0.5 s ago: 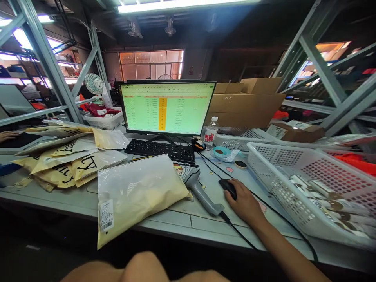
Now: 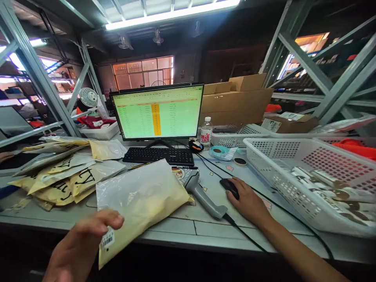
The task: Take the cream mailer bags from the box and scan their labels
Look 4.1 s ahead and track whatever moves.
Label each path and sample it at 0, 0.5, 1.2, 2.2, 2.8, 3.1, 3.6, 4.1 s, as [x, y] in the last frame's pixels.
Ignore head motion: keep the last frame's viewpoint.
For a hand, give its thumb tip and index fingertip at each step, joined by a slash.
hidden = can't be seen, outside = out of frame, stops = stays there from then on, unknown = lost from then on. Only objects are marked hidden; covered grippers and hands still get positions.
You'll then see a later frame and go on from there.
left hand: [65, 261]/[95, 231] [93, 221]/[90, 222] [100, 206]/[99, 211] [101, 205]/[100, 211] [101, 205]/[100, 210] [101, 206]/[100, 210] [101, 206]/[99, 211] [96, 205]/[95, 210]

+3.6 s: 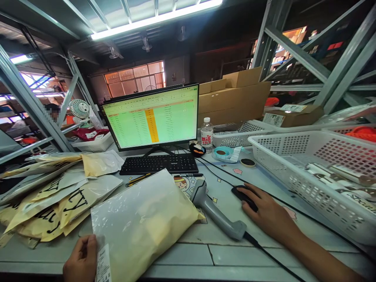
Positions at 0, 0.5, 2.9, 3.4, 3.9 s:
cream mailer bag: [102, 164] [102, 164] [102, 164] [104, 163] [102, 179]
left hand: [94, 236]/[93, 241] [88, 237]/[88, 241] outside [96, 159]/[91, 158] [122, 246]/[131, 253]

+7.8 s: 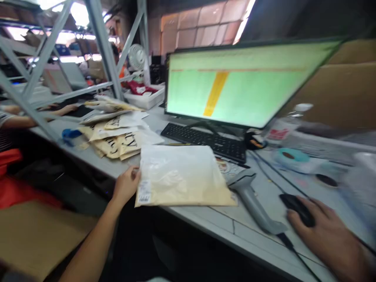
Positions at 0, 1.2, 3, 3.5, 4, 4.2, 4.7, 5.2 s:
cream mailer bag: [181, 177] [173, 178] [185, 176] stops
left hand: [139, 172]/[140, 170] [141, 163]/[138, 163] unknown

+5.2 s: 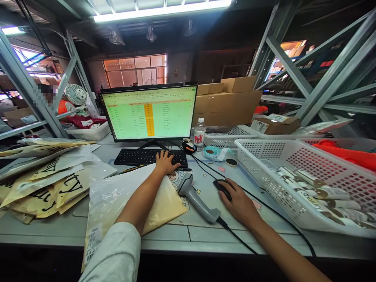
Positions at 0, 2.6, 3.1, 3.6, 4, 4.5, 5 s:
cream mailer bag: hidden [58, 145] [75, 159] [98, 178] [137, 211] [130, 225] [119, 214]
bulky cream mailer bag: hidden hidden hidden [50, 183] [77, 174] stops
left hand: [179, 164]/[173, 157] [56, 144]/[51, 140] unknown

